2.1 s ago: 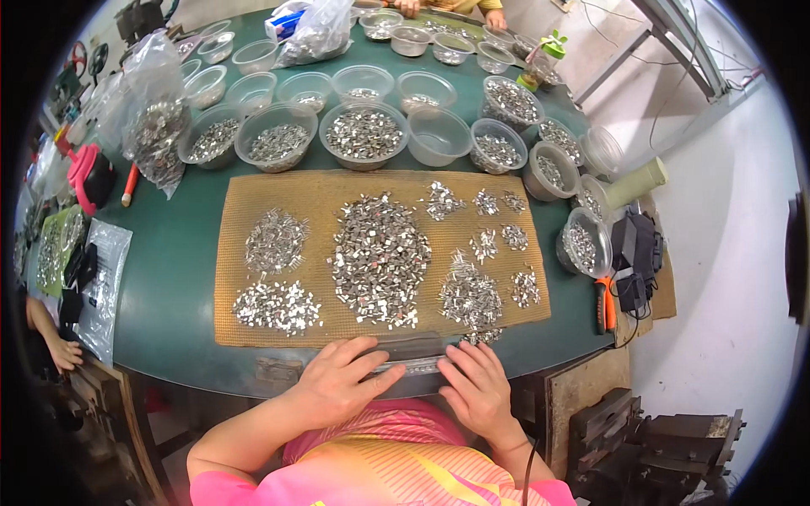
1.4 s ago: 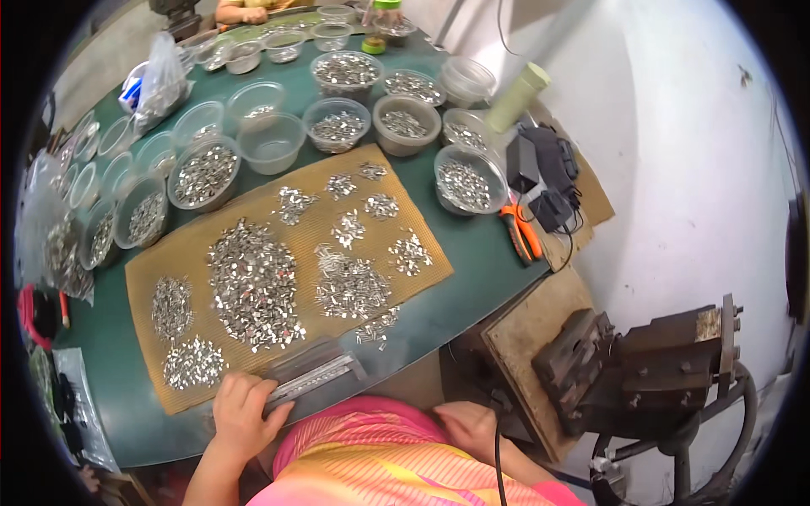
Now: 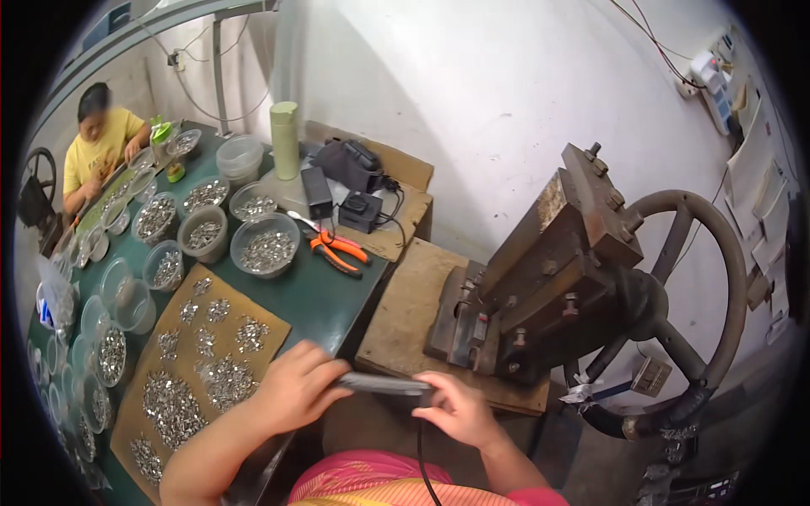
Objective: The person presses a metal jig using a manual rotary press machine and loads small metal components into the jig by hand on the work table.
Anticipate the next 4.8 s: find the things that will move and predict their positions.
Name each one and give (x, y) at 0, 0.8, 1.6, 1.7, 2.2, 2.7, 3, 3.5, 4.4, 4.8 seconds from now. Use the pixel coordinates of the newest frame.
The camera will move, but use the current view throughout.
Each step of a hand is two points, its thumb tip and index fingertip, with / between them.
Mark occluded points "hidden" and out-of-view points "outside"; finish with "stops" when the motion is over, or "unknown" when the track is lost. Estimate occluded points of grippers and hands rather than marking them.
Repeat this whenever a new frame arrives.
long dark metal jig: (377, 385) (469, 371) (441, 373) (442, 374) (444, 353) (455, 347) (450, 349) (458, 351) (460, 357) (464, 358)
press handwheel: (652, 310) (652, 310) (664, 319) (666, 319) (662, 320) stops
left hand: (347, 396)/(341, 373) (456, 413)/(443, 397) (429, 422)/(426, 401) (429, 422)/(426, 402) (430, 394)/(429, 374) (449, 376)/(450, 355) (453, 377)/(452, 339) (454, 381)/(453, 334) (457, 384)/(454, 340) (458, 385)/(455, 341)
right hand: (413, 414)/(419, 376) (429, 419)/(486, 358) (626, 427)/(646, 412) (634, 426)/(649, 413) (722, 354)/(718, 347) (734, 322)/(725, 319) (684, 398)/(703, 387) (729, 326)/(727, 319) (677, 405)/(692, 395) (673, 409)/(690, 402)

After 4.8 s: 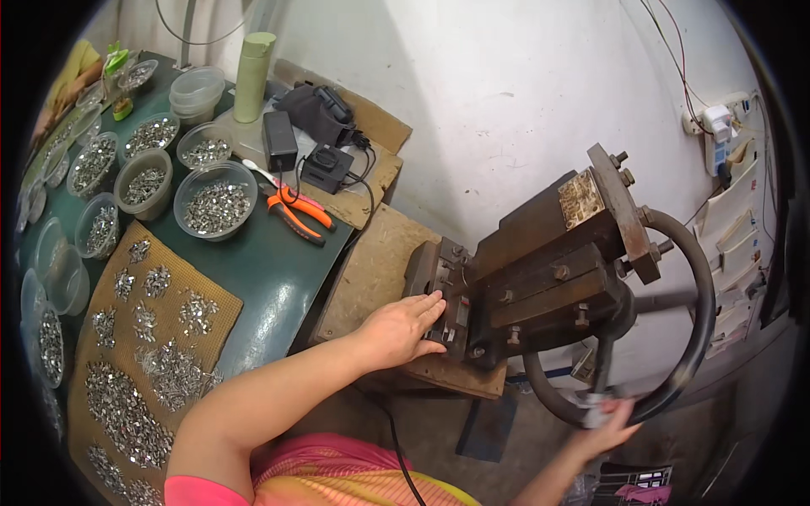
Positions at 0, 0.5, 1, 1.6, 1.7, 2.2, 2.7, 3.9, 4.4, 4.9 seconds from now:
long dark metal jig: (447, 321) (440, 335) (235, 477) hidden hidden (195, 503) outside outside stops
press handwheel: (619, 314) (636, 330) (670, 352) hidden hidden hidden hidden hidden hidden hidden
left hand: (438, 349)/(437, 302) (445, 353)/(425, 333) (196, 467)/(200, 457) unknown
right hand: (631, 392)/(644, 388) (664, 388)/(685, 378) (301, 451)/(285, 434) (211, 455)/(196, 455) (207, 456)/(191, 455) (221, 478)/(198, 461) (228, 478)/(199, 466) (241, 442)/(214, 432) (236, 449)/(223, 441) (259, 441)/(257, 434)

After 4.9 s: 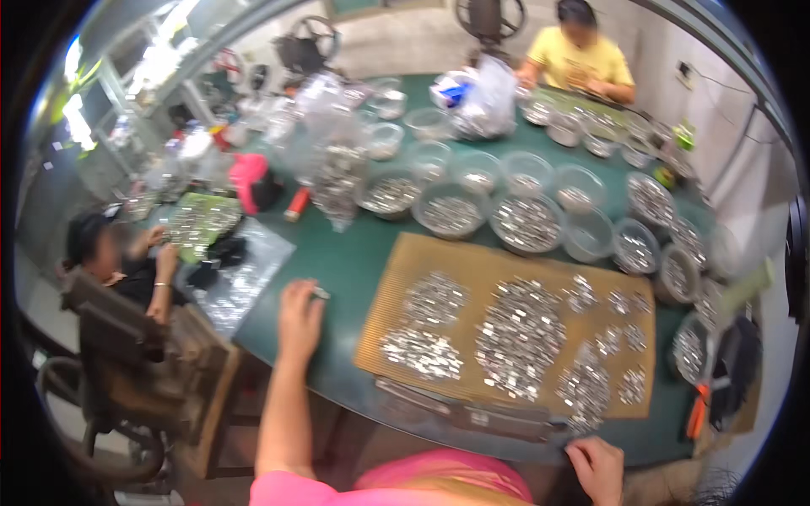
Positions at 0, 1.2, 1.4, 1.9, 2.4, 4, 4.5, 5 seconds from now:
left hand: (315, 307)/(310, 288) (402, 379)/(412, 369) (452, 418)/(464, 407) (463, 423)/(475, 413) (458, 424)/(470, 414) (599, 362)/(603, 358) stops
right hand: (569, 450)/(572, 446) (599, 349)/(602, 349) (602, 358)/(605, 357) (531, 434)/(533, 425) (586, 414)/(590, 403) (606, 404)/(611, 400) stops

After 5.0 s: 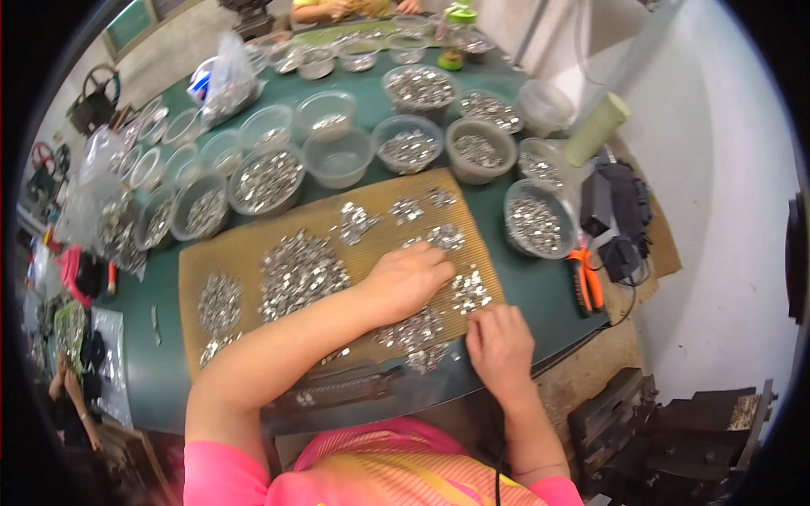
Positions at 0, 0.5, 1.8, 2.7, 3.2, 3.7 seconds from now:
left hand: (441, 284)/(442, 279) (377, 302)/(380, 290) (281, 352)/(282, 339) (223, 354)/(220, 351) (229, 367)/(226, 366) (270, 364)/(267, 360)
right hand: (474, 323)/(476, 319) (393, 387)/(389, 380) (419, 301)/(417, 292) unknown

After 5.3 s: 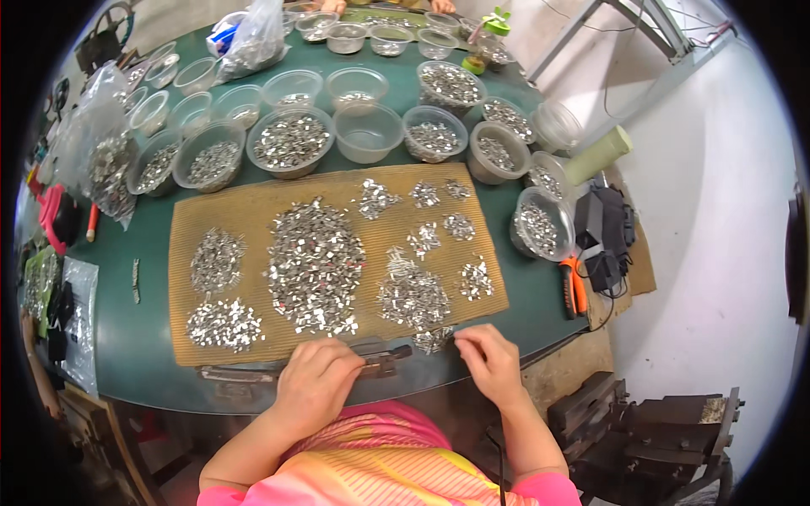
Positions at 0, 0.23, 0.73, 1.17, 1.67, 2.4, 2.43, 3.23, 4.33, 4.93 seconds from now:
left hand: (356, 372)/(359, 362) (353, 370)/(356, 359) (310, 369)/(311, 361) (261, 351)/(258, 343) (242, 339)/(239, 332) (259, 351)/(255, 347) (258, 351)/(254, 347) (324, 380)/(319, 373) stops
right hand: (455, 345)/(456, 337) (463, 345)/(464, 335) (473, 332)/(478, 325) (474, 304)/(477, 304) (478, 308)/(483, 308) (475, 315)/(475, 308) (473, 316)/(473, 309) (474, 314)/(479, 312) (379, 376)/(376, 367) (376, 374)/(375, 364)

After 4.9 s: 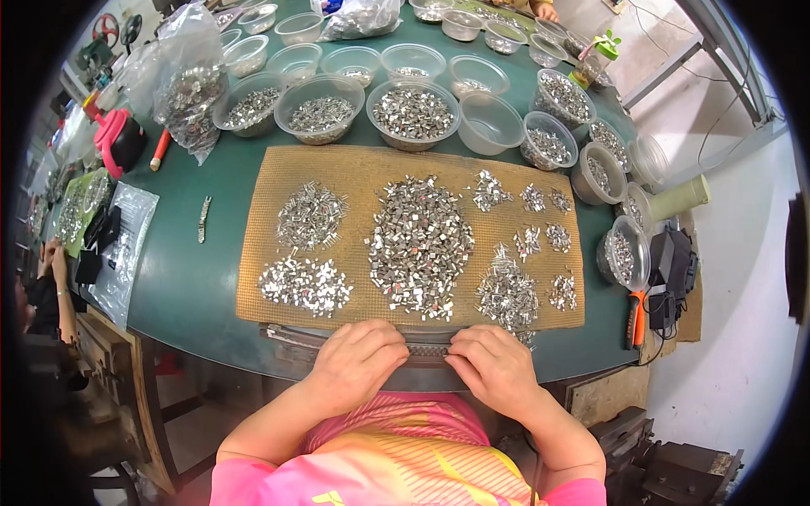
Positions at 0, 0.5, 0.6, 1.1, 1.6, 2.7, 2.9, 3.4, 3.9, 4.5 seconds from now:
left hand: (399, 359)/(402, 351) (408, 358)/(409, 345) (409, 360)/(410, 346) (321, 323)/(318, 314) (290, 292)/(288, 284) (266, 259)/(263, 256) (265, 258)/(261, 255) (327, 301)/(322, 295) (426, 352)/(429, 344) (356, 316)/(359, 304)
right hand: (452, 359)/(456, 349) (443, 340)/(443, 331) (428, 330)/(423, 320) (401, 329)/(366, 307) (376, 307)/(370, 297) (447, 326)/(451, 322) (452, 347)/(452, 341) (449, 352)/(449, 344) (448, 348)/(448, 337) (436, 350)/(446, 340)

